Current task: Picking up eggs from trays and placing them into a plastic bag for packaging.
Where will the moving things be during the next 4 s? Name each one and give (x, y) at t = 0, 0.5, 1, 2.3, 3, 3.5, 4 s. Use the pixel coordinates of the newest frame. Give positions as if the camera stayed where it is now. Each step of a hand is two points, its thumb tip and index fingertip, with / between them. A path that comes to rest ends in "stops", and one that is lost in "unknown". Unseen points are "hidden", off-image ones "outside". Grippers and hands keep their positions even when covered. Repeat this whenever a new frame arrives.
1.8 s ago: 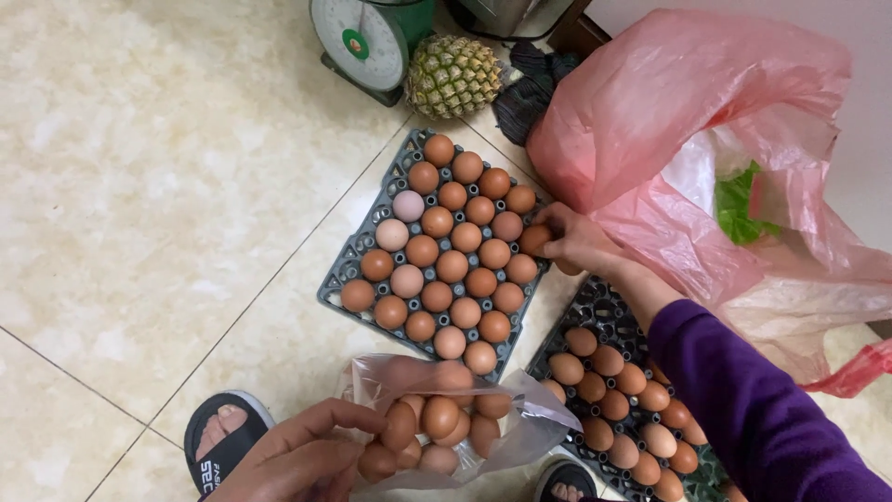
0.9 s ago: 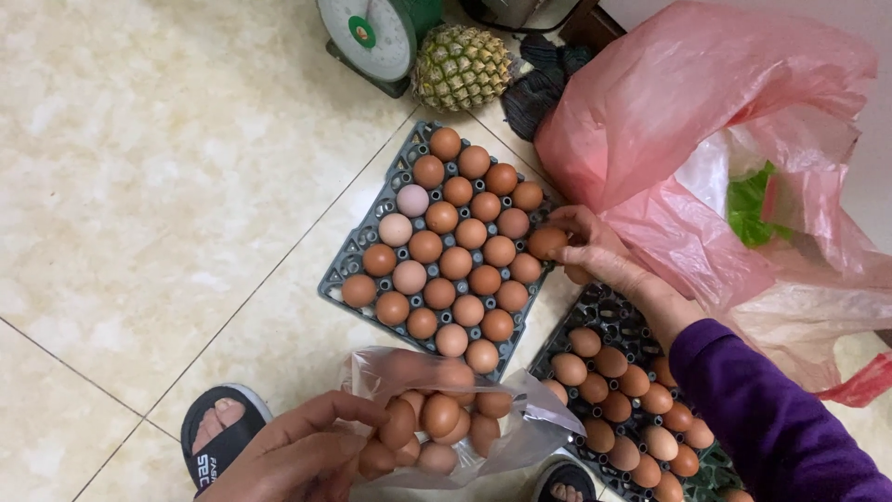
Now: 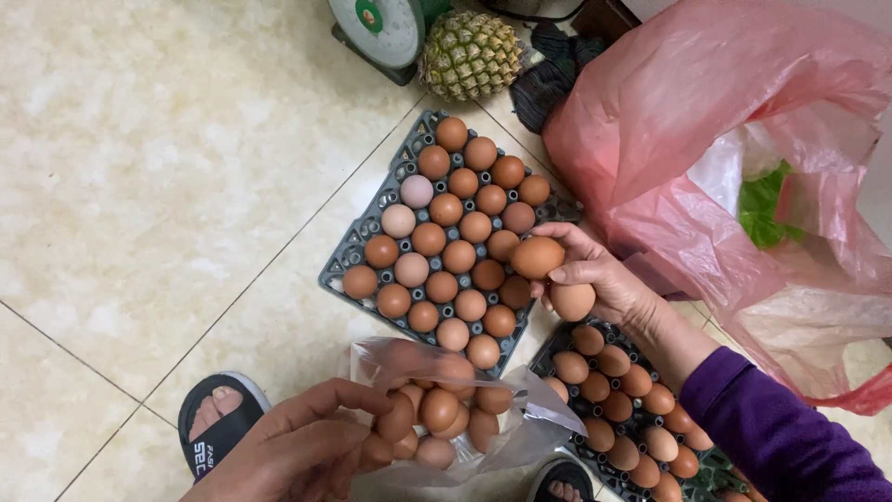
clear plastic bag of eggs: (449, 411) (451, 412) (448, 412) (430, 397) (445, 390) (436, 386) (410, 408)
brown egg: (537, 257) (531, 275) (535, 282) hidden hidden hidden hidden
light brown egg: (571, 298) (568, 312) (575, 321) hidden hidden hidden hidden
left hand: (347, 428)/(387, 412) (349, 429)/(385, 416) (348, 420)/(391, 407) (349, 412)/(389, 384) (339, 417)/(370, 377) (344, 399)/(380, 371) (353, 400)/(386, 364)
right hand: (557, 279)/(537, 231) (541, 302)/(521, 251) (563, 294)/(530, 250) (401, 432)/(379, 407) (523, 172)/(520, 136) (539, 165)/(527, 141) (420, 432)/(367, 407)

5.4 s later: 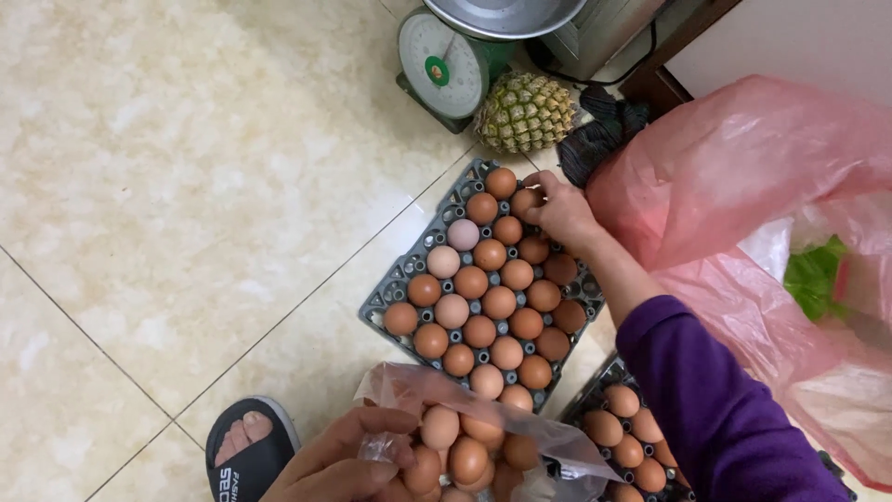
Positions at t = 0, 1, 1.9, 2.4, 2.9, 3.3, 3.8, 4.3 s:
light brown egg: (569, 317) (569, 317) (569, 317) (569, 317) (569, 317) (560, 313) (572, 302) (600, 345)
left hand: (374, 473)/(409, 426) (374, 471)/(408, 436) (388, 464)/(414, 433) (382, 471)/(410, 431) (381, 472)/(408, 432) (387, 460)/(414, 434) (380, 461)/(412, 429) (430, 494)/(453, 472)
right hand: (530, 215)/(529, 184) (497, 231)/(464, 203) (565, 242)/(552, 234) (583, 268)/(569, 243) (572, 284)/(562, 258) (566, 331)/(558, 298) (587, 300)/(564, 287) (569, 335)/(561, 321)

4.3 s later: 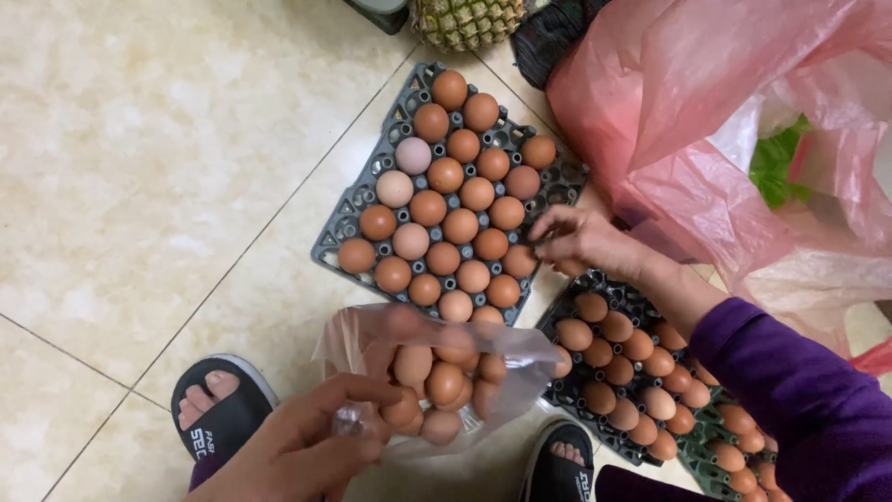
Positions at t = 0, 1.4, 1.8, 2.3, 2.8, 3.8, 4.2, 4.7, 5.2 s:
clear plastic bag of eggs: (435, 379) (389, 405) (390, 418) (414, 406) (409, 410) (415, 401) (418, 392) (405, 398) (391, 404)
light brown egg: (569, 265) hidden (468, 469) hidden hidden hidden hidden hidden hidden
brown egg: (503, 291) (503, 291) (503, 291) (503, 291) (503, 291) (524, 316) hidden hidden hidden
left hand: (371, 441)/(402, 412) outside/(389, 500) (323, 443)/(378, 364) (312, 436)/(370, 366) (311, 431)/(365, 365) (329, 413)/(381, 352) (328, 403)/(382, 349) (314, 404)/(367, 352) (317, 409)/(364, 355)
right hand: (542, 252)/(534, 238) (515, 443)/(480, 442) (450, 404)/(440, 400) (360, 401)/(353, 375) (517, 307)/(530, 281) (533, 325)/(527, 289) (381, 426)/(374, 404) (470, 296)/(471, 272) (473, 238)/(478, 205)

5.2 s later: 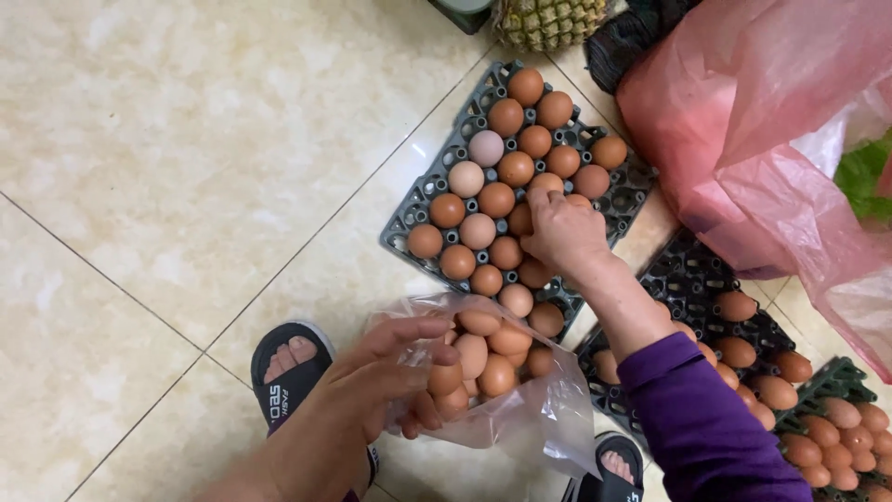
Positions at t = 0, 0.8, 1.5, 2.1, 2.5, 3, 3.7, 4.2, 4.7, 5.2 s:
clear plastic bag of eggs: (481, 372) (465, 370) (453, 366) (461, 362) (455, 357) (457, 352) (450, 351) (450, 364) (454, 362) (458, 366)
light brown egg: (523, 219) (495, 268) (462, 327) hidden hidden hidden hidden hidden hidden hidden
pinkish tan egg: (477, 231) (477, 231) (477, 231) (477, 231) (477, 230) (476, 316) hidden hidden hidden hidden
brown egg: (496, 199) (496, 199) (496, 199) (496, 199) (496, 199) (496, 199) (496, 199) (496, 199) (512, 195) (522, 210)
left hand: (418, 368)/(452, 328) (415, 360)/(453, 336) (401, 345)/(441, 310) (404, 356)/(442, 320) (398, 353)/(436, 318) (394, 345)/(432, 303) (383, 352)/(421, 311) (394, 374)/(421, 370) (384, 361)/(426, 323) (376, 369)/(414, 328)
right hand: (534, 235)/(541, 204) (459, 354)/(451, 316) (469, 350)/(460, 312) (490, 254)/(489, 207) (486, 254)/(504, 215) (494, 347)/(471, 291) (413, 396)/(410, 384) (510, 234)/(520, 188) (502, 215)/(528, 180) (566, 187)/(533, 181)

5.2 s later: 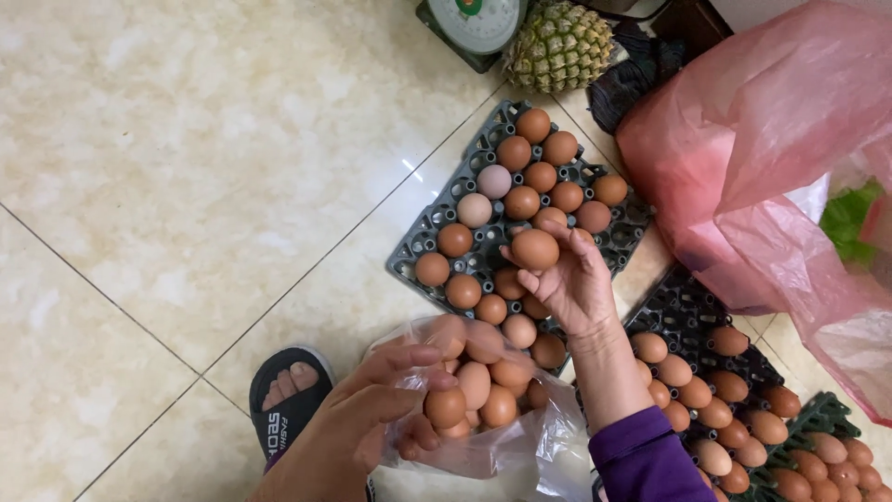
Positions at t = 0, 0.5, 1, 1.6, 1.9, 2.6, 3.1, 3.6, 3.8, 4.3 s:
clear plastic bag of eggs: (481, 397) (481, 398) (478, 399) (471, 396) (471, 396) (463, 394) (473, 387) (481, 389) stops
brown egg: (534, 250) (517, 359) hidden hidden hidden hidden hidden hidden hidden hidden
pale cream egg: (474, 209) (474, 209) (474, 209) (474, 209) (474, 209) (470, 202) (514, 205) (544, 234) (560, 258) (500, 410)
left hand: (403, 399)/(436, 360) (402, 384)/(430, 348) (392, 376)/(426, 349) (379, 374)/(415, 346) (408, 365)/(449, 351) (396, 380)/(423, 354) (390, 379)/(417, 352) (394, 364)/(428, 342) (427, 406)/(440, 357) (412, 355)/(437, 326)
right hand: (576, 230)/(545, 223) (536, 387)/(528, 292) (408, 430)/(399, 408) (581, 312)/(586, 330) (637, 232)/(639, 251) (488, 217)/(464, 194) (558, 185)/(515, 177) (577, 220)/(533, 220) (590, 238)/(541, 258) (513, 437)/(490, 397)

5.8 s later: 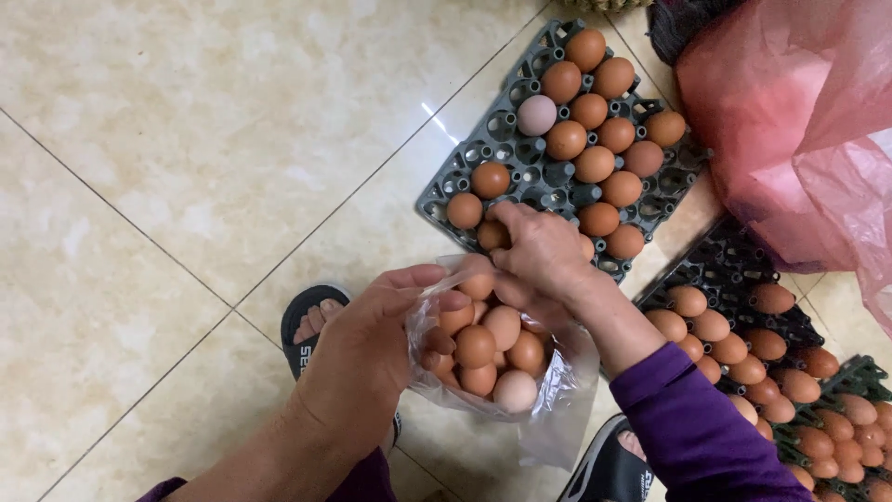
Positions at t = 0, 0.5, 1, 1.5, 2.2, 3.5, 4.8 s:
pale cream egg: (514, 390) (523, 392) (535, 394) (558, 390) (552, 387) (546, 396) (542, 392)
brown egg: (492, 234) (527, 232) (500, 239) stops
left hand: (408, 294)/(442, 273) (399, 301)/(430, 279) (396, 299)/(430, 282) (401, 300)/(435, 289) (397, 308)/(431, 290) (404, 316)/(436, 298) (394, 307)/(427, 294)
right hand: (502, 257)/(495, 221) (553, 224)/(530, 205) (532, 244)/(532, 205) (575, 324)/(583, 285) (580, 315)/(582, 286) (612, 202)/(634, 187) (633, 170)/(657, 156)

